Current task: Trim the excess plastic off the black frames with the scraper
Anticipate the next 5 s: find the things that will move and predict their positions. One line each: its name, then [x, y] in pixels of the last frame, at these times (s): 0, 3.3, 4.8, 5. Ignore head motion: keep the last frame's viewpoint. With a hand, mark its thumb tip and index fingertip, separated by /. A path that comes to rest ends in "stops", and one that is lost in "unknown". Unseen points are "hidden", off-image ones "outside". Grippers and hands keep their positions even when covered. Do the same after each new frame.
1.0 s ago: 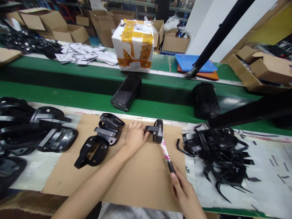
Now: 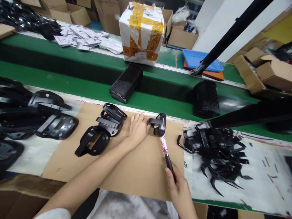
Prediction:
mallet with white-wrapped head and black handle: [167, 156] [174, 144] [165, 160] [167, 160]
black plastic frame with handle: [160, 125] [159, 133] [160, 129] [162, 127]
right hand: [170, 170]/[168, 160] [171, 155]/[165, 152] [166, 175]/[163, 166] [171, 174]/[167, 165]

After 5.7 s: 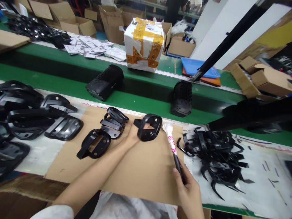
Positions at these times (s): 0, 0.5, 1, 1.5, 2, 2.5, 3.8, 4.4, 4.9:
mallet with white-wrapped head and black handle: [175, 155] [172, 162] stops
black plastic frame with handle: [150, 127] [148, 139] [151, 137] [159, 130] [166, 124] [163, 126] outside hidden hidden
left hand: [152, 123]/[149, 127] [154, 125]/[150, 131] [156, 126]/[151, 128] [157, 125]/[154, 123] [158, 131]/[152, 130] [154, 128]/[152, 129] outside outside [27, 162]/[32, 155]
right hand: [174, 168]/[175, 159] [154, 137]/[152, 126] [155, 131]/[154, 124] [161, 126]/[161, 118] [163, 126]/[158, 124] [158, 130]/[156, 127] unknown

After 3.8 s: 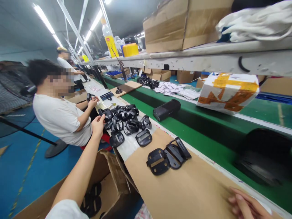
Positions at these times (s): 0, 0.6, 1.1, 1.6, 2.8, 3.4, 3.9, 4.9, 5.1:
black plastic frame with handle: [182, 148] [182, 148] [182, 148] [182, 148] [223, 181] [218, 169] [227, 185] [221, 184] [221, 186]
black U-shaped plastic strip: outside outside outside outside outside outside [249, 209] [236, 200] [235, 197]
left hand: [105, 114]/[103, 116] [114, 127]/[112, 128] [127, 148]/[127, 144] [169, 148]/[175, 143] [226, 159]/[245, 176] [224, 176]/[228, 179] [231, 176]/[229, 178] [225, 169]/[221, 172] [228, 171]/[224, 173]

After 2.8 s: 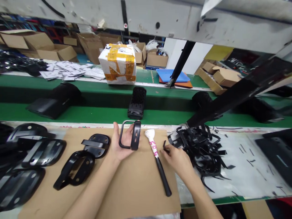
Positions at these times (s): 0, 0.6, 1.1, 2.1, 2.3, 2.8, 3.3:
black plastic frame with handle: [133, 135] [132, 128] [137, 134] [135, 137] [135, 138] [140, 142] [144, 148]
black U-shaped plastic strip: [166, 148] [164, 144] [143, 141] [139, 142] [139, 140] hidden hidden
left hand: [122, 122]/[139, 123] [132, 132]/[136, 131] [133, 130]/[136, 130] [130, 127]/[132, 130] [131, 127]/[132, 129] [139, 136]/[138, 137] [142, 136]/[144, 137]
right hand: [165, 150]/[165, 152] [171, 134]/[174, 140] [142, 144]/[140, 144] [139, 148]/[131, 145] [140, 150]/[132, 148] [147, 137]/[144, 131] [148, 138]/[145, 134]

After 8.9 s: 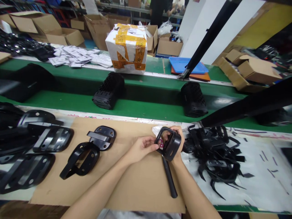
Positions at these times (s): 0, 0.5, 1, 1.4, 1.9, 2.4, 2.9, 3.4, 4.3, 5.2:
mallet with white-wrapped head and black handle: [167, 170] [167, 170] [167, 170] [167, 170] [167, 170] [167, 170] [164, 155] [175, 171] [162, 168] [166, 165]
black plastic frame with handle: [170, 145] [173, 148] [170, 148] [156, 151] [155, 150] [161, 150] [149, 138] [149, 139] [150, 137] [153, 135]
left hand: [162, 146]/[160, 145] [158, 145]/[159, 148] [158, 143]/[157, 145] [149, 139]/[145, 144] [148, 139]/[145, 144] [155, 146]/[148, 152] [139, 133]/[136, 137] [141, 134]/[138, 138] [139, 134]/[137, 135] [141, 133]/[140, 135]

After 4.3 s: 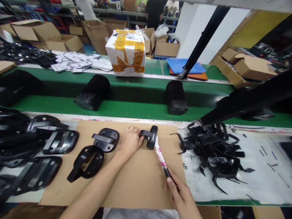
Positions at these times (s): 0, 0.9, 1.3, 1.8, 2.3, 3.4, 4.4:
mallet with white-wrapped head and black handle: [164, 167] [168, 163] [159, 167] [181, 148] [164, 140] [164, 140] [165, 161]
black plastic frame with handle: [151, 137] [154, 135] [153, 135] [142, 137] hidden [155, 149] [153, 134]
left hand: [140, 135]/[139, 136] [142, 134]/[141, 135] [142, 134]/[141, 135] [149, 138]/[149, 137] unknown
right hand: [168, 177]/[164, 167] [167, 179]/[165, 168] [164, 175]/[164, 168] [164, 161]/[170, 155] [156, 152]/[158, 155] [152, 149]/[157, 155] [167, 170]/[163, 166]

